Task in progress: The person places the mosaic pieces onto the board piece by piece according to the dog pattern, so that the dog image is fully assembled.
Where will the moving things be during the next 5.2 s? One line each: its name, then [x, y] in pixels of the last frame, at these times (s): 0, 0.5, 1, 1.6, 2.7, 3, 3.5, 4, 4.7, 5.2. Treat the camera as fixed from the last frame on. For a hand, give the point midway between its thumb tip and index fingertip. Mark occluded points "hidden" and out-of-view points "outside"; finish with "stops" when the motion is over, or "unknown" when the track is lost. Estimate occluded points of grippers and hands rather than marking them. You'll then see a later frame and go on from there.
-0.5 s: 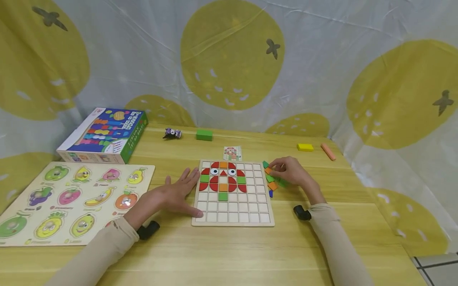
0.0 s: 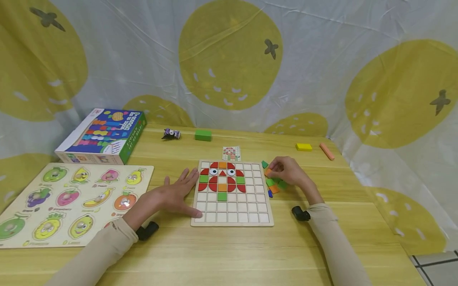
orange square tile: [267, 172] [252, 182] [234, 196] stops
orange square tile: [288, 172] [288, 172] [288, 172] [288, 172] [288, 172] [288, 172] [288, 172] [287, 172] [256, 185] [242, 197]
right hand: [265, 173] [247, 180] [230, 194] [228, 195] [282, 168] [285, 173] [285, 174] [286, 171] [254, 182] [239, 195]

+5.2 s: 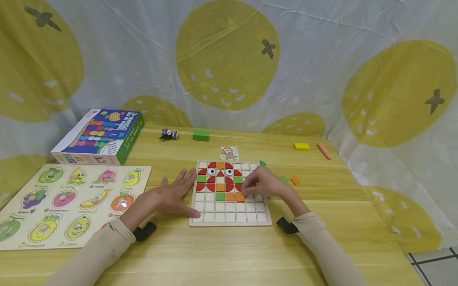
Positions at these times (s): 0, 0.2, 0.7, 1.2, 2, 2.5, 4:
teal quarter-circle tile: [263, 163] [263, 163] [263, 163] [263, 163] [266, 171] [269, 171] [249, 197]
right hand: [237, 194] [236, 195] [247, 181] [265, 166] [261, 174] [261, 177] [247, 196]

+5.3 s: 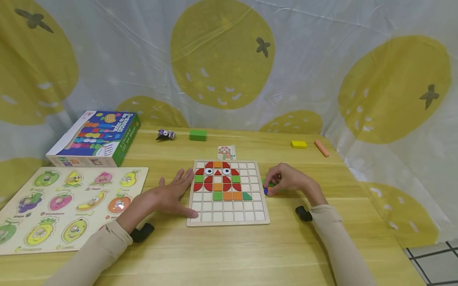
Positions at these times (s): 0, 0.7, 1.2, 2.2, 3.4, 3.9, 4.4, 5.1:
blue half-round tile: [266, 191] [269, 185] [271, 182] [256, 197] stops
green square tile: [265, 181] [265, 181] [265, 181] hidden [264, 179] [265, 179] [255, 183] [217, 204]
right hand: [263, 192] [266, 187] [266, 184] [251, 195] [260, 180] [261, 181] [252, 181] [213, 203]

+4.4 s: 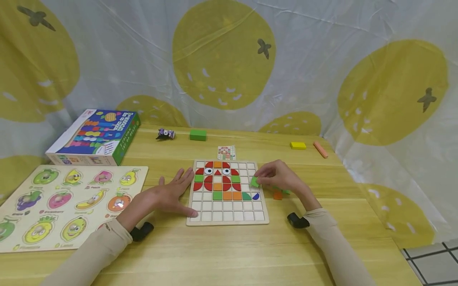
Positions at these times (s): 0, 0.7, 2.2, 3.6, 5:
green square tile: [255, 183] [217, 204] stops
green square tile: hidden [278, 184] [278, 184] [276, 184] [220, 214]
right hand: [251, 181] [213, 203] [249, 181] [275, 184] [217, 211]

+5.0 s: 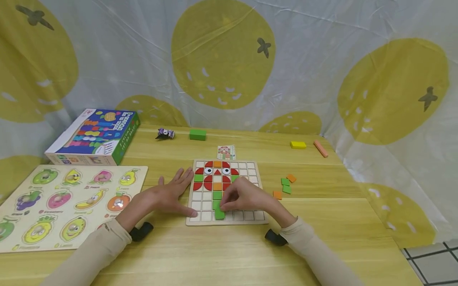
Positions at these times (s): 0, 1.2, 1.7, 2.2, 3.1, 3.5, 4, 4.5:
orange square tile: [291, 178] [291, 178] [291, 178] [291, 179] [292, 174] [256, 184] [229, 204] [227, 205]
right hand: [217, 211] [255, 181] [288, 178] [289, 180] [290, 174] [255, 182] [225, 202] [224, 203]

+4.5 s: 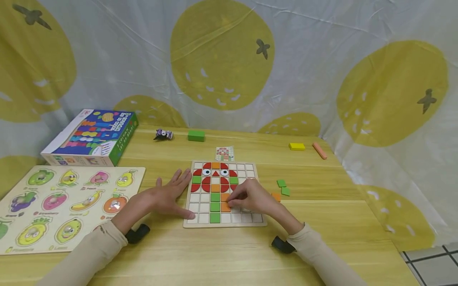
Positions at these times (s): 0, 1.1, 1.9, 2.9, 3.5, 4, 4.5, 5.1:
orange square tile: [276, 196] [276, 196] [273, 193] [242, 203] [236, 207] stops
right hand: [222, 205] [269, 186] [269, 194] [238, 199] [232, 205] [241, 194] [272, 183] [274, 188]

